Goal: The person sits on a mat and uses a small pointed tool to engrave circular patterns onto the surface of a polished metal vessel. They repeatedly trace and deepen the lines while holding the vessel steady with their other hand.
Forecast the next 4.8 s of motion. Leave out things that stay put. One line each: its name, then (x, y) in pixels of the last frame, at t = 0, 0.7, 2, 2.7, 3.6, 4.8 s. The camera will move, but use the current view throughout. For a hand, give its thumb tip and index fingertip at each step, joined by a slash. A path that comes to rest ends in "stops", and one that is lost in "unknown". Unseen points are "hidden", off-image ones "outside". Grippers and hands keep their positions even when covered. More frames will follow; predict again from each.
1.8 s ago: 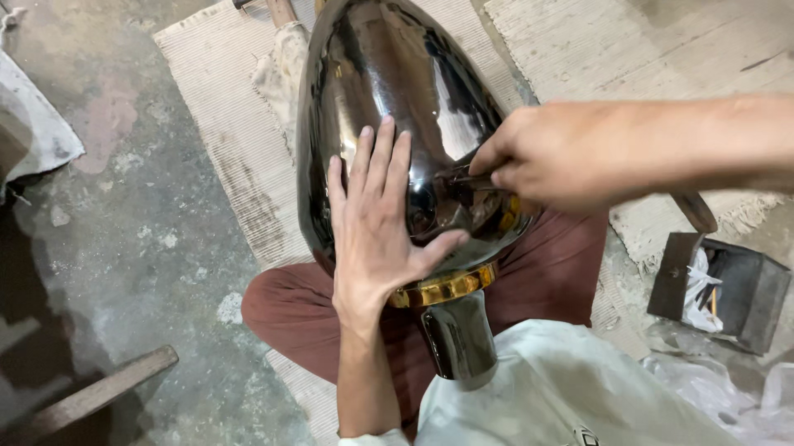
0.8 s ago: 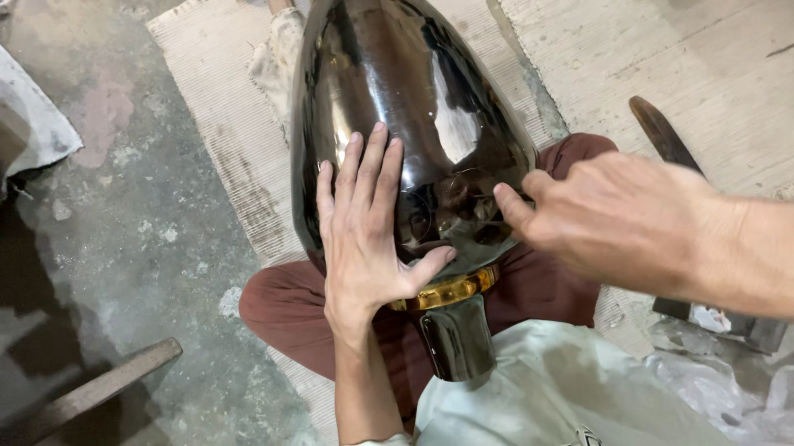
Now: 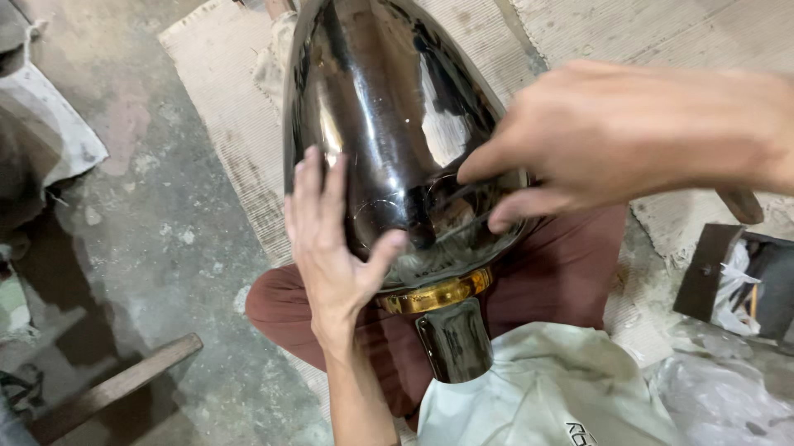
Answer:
two-pronged pointed metal divider: (452, 177) (518, 146) (527, 202) (526, 203) hidden (491, 196)
left hand: (406, 230)/(333, 157) (275, 232)/(263, 183) (480, 251)/(474, 206) (485, 254)/(478, 206) (425, 280)/(419, 270) (498, 254)/(473, 199)
right hand: (513, 224)/(492, 179) (505, 116)/(487, 149) (532, 228)/(506, 176) (532, 227)/(504, 179) (523, 211)/(504, 185) (529, 220)/(486, 184)

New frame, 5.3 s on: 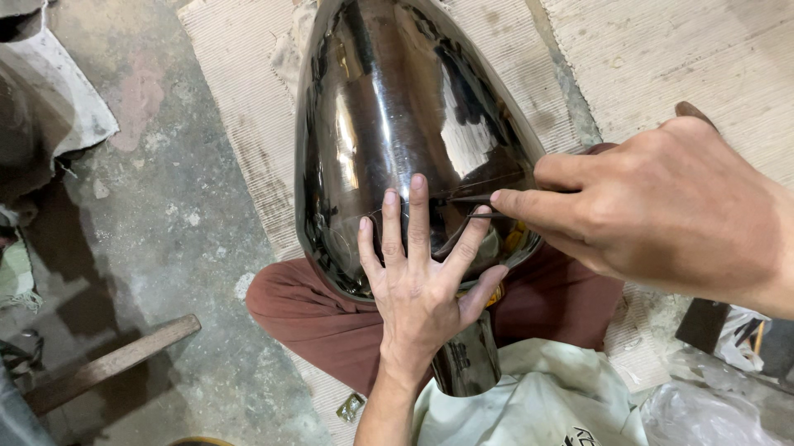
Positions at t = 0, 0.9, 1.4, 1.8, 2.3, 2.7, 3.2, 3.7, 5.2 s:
two-pronged pointed metal divider: (502, 207) (513, 199) (512, 195) (511, 192) (510, 188) (523, 189) (493, 176) hidden hidden
left hand: (503, 266)/(484, 210) (506, 264)/(487, 208) (431, 275)/(428, 263) (443, 274)/(436, 253) (455, 257)/(443, 227) (536, 231)/(490, 179) (503, 207)/(452, 149) (456, 249)/(355, 158) (436, 261)/(341, 172)
right hand: (549, 231)/(500, 196) (533, 225)/(523, 182) (534, 201)/(485, 188) (541, 209)/(531, 148) (571, 186)/(580, 173) (512, 183)/(564, 188) (515, 175)/(493, 160) (516, 235)/(501, 210) (524, 203)/(532, 173)

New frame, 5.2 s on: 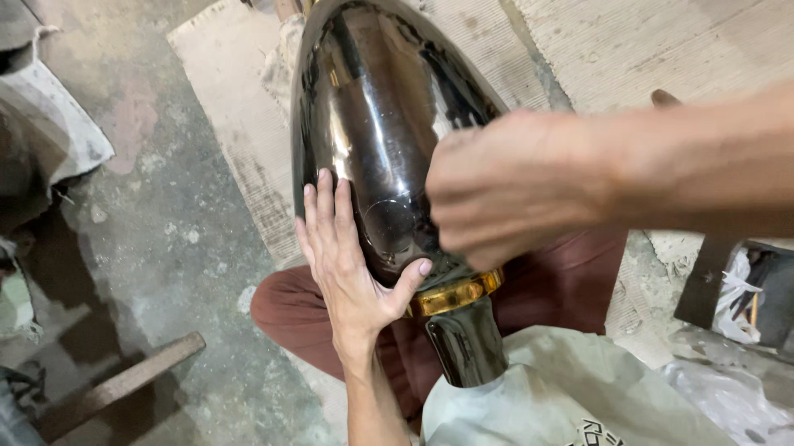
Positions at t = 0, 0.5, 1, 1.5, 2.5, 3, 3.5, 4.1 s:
polished dark metal vessel with gold bands: (407, 159) (408, 158) (396, 165) (392, 164) (401, 164) (413, 165) (421, 163) (421, 168)
two-pronged pointed metal divider: hidden (576, 119) (528, 147) (548, 166) (572, 186) (586, 181) (595, 173) (571, 170)
left hand: (436, 259)/(338, 178) (364, 233)/(299, 177) (306, 222)/(266, 164) (255, 202)/(290, 191) (468, 274)/(439, 219) (426, 271)/(369, 241) (322, 255)/(298, 201) (289, 207)/(305, 179)
right hand: (518, 196)/(523, 166) (534, 136)/(520, 132) (517, 128)/(509, 166) (546, 159)/(506, 172) (564, 166)/(534, 178) (579, 165)/(550, 175) (584, 159)/(561, 172) (533, 172)/(539, 176)

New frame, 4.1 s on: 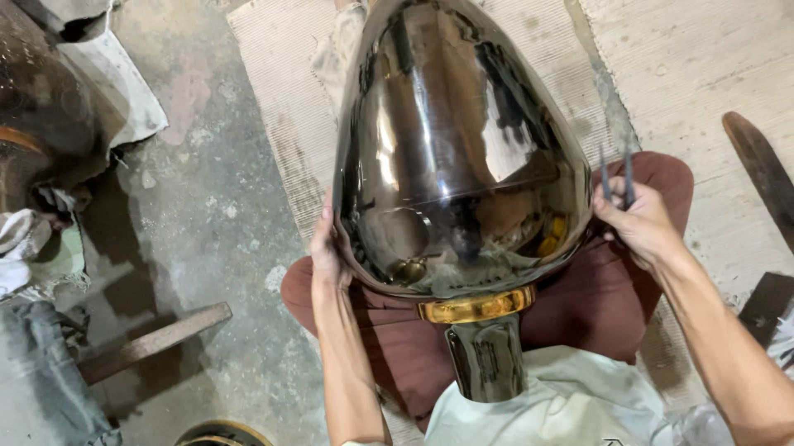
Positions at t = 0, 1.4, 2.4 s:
two-pronged pointed metal divider: (617, 186) (577, 226) (529, 208)
left hand: (326, 193)/(344, 166) (519, 268)/(524, 221) (504, 265)/(500, 238)
right hand: (575, 183)/(581, 188) (580, 259)/(569, 200) (580, 224)/(551, 195)

